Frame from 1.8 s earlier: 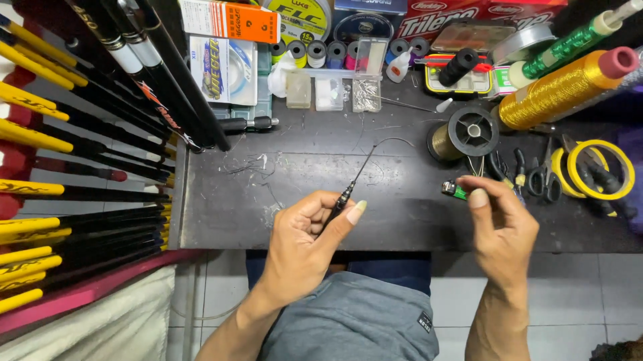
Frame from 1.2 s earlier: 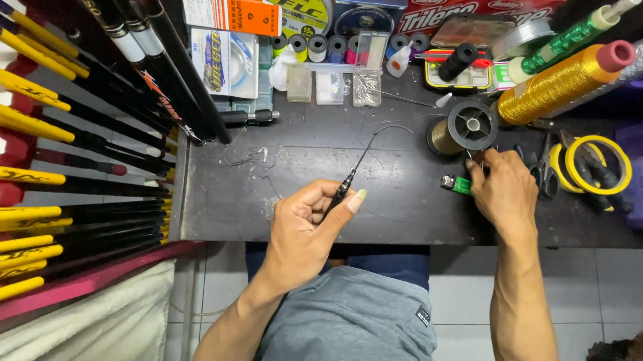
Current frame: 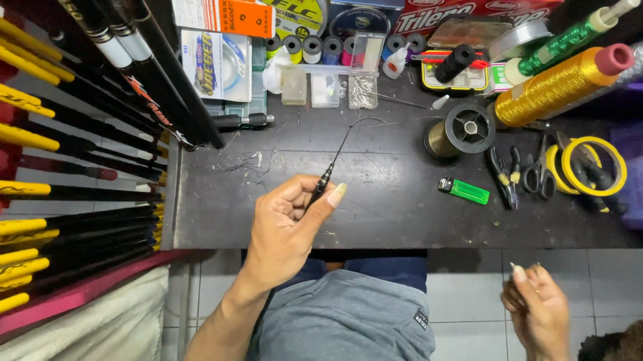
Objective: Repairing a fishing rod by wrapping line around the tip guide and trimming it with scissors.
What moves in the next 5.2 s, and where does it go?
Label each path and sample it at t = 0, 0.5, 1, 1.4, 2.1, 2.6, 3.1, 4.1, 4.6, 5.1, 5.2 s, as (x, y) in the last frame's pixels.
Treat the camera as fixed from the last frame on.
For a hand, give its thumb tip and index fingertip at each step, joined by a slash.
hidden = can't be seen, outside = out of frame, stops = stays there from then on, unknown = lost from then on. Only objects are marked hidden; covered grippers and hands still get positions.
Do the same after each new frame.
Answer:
black fishing rod tip section: (321, 186) (329, 179) (342, 187) (357, 191) (368, 187) (367, 187) (366, 187) stops
metal nail clipper: (524, 271) (508, 259) (487, 242) (463, 224) (397, 204) (391, 204) (391, 201) (430, 179) (421, 179) stops
left hand: (340, 194)/(338, 202) (346, 189)/(343, 199) (359, 196)/(355, 205) (371, 197)/(367, 199) (374, 191)/(371, 186) (371, 194)/(370, 183) (371, 194)/(369, 181) (376, 198)/(370, 205) (379, 207)/(373, 210) (359, 211)/(349, 196) (358, 207)/(344, 191)

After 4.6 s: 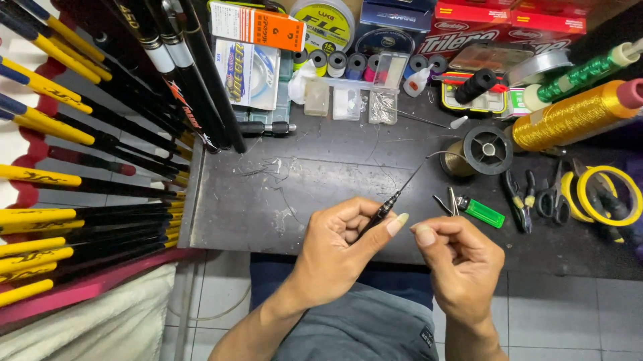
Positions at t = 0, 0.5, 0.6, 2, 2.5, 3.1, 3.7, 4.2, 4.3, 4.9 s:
black fishing rod tip section: (385, 210) (385, 207) (385, 206) (354, 200) (349, 199) (336, 198) (372, 207) (387, 216) stops
left hand: (400, 225)/(393, 227) (380, 227)/(372, 212) (379, 223)/(368, 207) (348, 221)/(341, 210) (342, 220)/(339, 209) (331, 218)/(326, 206) (364, 228)/(360, 215) (377, 241)/(374, 225) (377, 248)/(377, 227) (401, 276)/(372, 228)
right hand: (422, 229)/(418, 235) (436, 230)/(433, 232) (436, 229)/(431, 231) (400, 175)/(402, 169) (392, 187)/(394, 190) (374, 331)/(393, 352) (423, 228)/(434, 186) (411, 215)/(410, 220) (405, 215)/(406, 220) (392, 255)/(390, 259)

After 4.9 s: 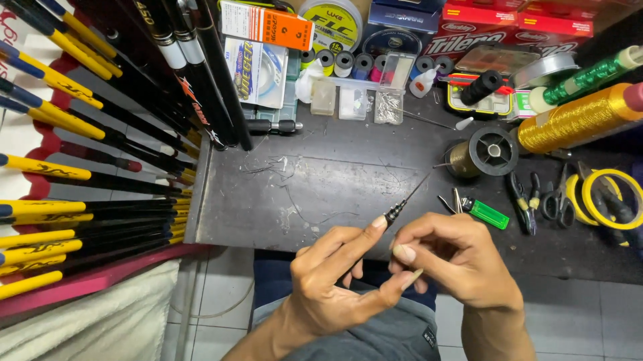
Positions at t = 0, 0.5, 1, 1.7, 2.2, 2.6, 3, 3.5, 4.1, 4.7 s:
left hand: (407, 271)/(379, 222) (379, 242)/(382, 222) (383, 237)/(387, 223) (381, 238)/(399, 225) (382, 240)/(397, 224) (381, 235)/(393, 222) (378, 231)/(384, 216) (383, 232)/(378, 214) (373, 240)/(386, 214) (384, 246)/(387, 251)
right hand: (398, 250)/(396, 255) (400, 238)/(397, 239) (420, 220)/(429, 215) (416, 211)/(413, 211) (410, 208)/(419, 204) (405, 198)/(417, 193) (417, 241)/(395, 212) (421, 249)/(414, 245) (435, 237)/(428, 235) (435, 237)/(428, 236)

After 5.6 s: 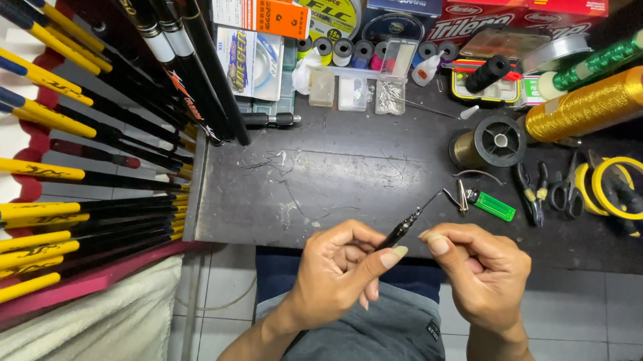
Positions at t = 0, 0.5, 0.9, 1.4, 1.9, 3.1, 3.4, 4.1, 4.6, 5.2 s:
black fishing rod tip section: (401, 230) (398, 225) (400, 224) (404, 224) (406, 226) (377, 213) (387, 224) (374, 218) (386, 228) (402, 219)
left hand: (396, 256)/(387, 253) (393, 250)/(384, 222) (394, 250)/(389, 225) (397, 253)/(394, 227) (395, 256)/(398, 227) (371, 241)/(367, 216) (370, 251)/(380, 221) (381, 244)/(364, 232) (387, 249)/(376, 225) (386, 238)/(390, 229)
right hand: (434, 238)/(427, 237) (437, 236)/(431, 235) (437, 237)/(431, 236) (439, 238)/(431, 237) (438, 238)/(431, 237) (447, 249)/(439, 249) (444, 241)/(437, 242) (441, 249)/(434, 251) (440, 241)/(433, 242) (439, 244)/(432, 245)

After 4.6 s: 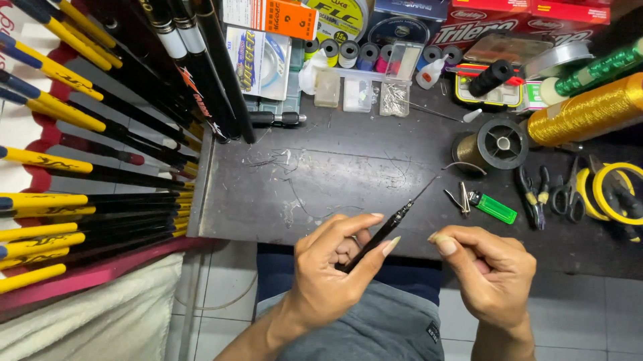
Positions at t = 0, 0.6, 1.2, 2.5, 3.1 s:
black fishing rod tip section: (391, 224) (406, 215) (404, 218) (410, 219) (352, 182)
thin wire needle: hidden hidden hidden (433, 143) (426, 212)
left hand: (391, 245)/(381, 220) (390, 235)/(395, 224) (389, 240)/(393, 228) (393, 242)/(399, 229) (345, 205)/(346, 192)
right hand: (443, 239)/(436, 240) (442, 241)/(435, 243) (465, 210)/(461, 162) (446, 153)/(447, 160) (488, 235)/(486, 237)

